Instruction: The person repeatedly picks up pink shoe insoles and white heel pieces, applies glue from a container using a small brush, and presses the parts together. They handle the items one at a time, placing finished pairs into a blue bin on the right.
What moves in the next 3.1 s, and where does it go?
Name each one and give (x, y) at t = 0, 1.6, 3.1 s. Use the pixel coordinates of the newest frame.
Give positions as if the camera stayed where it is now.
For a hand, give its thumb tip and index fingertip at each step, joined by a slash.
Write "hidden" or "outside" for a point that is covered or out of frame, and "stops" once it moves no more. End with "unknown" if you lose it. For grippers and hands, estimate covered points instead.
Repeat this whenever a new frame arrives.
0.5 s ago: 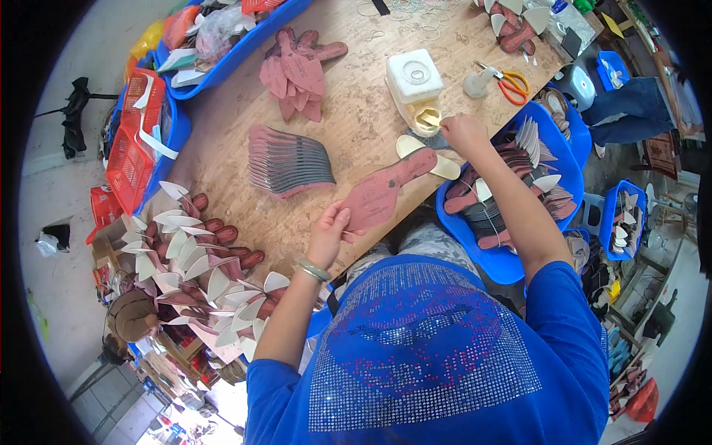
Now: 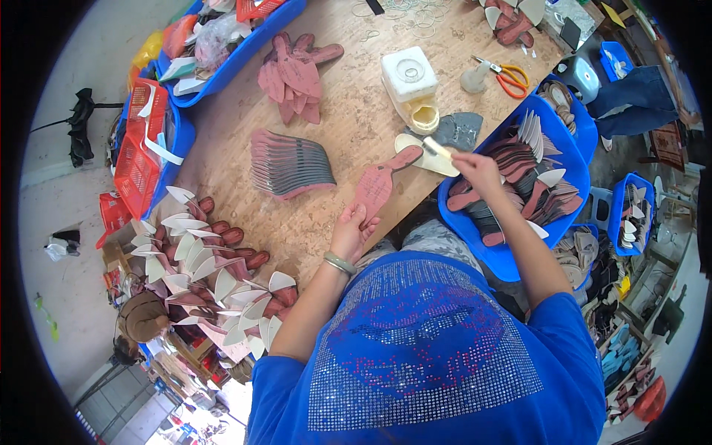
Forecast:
pink insole with white toe: (382, 181) (383, 185) (398, 179)
small glue brush: (441, 150) (389, 174) (435, 124)
left hand: (362, 206)/(365, 202) (359, 205)/(358, 197) (375, 198)/(377, 209)
right hand: (455, 162)/(453, 157) (409, 188)/(405, 181) (448, 133)/(447, 131)

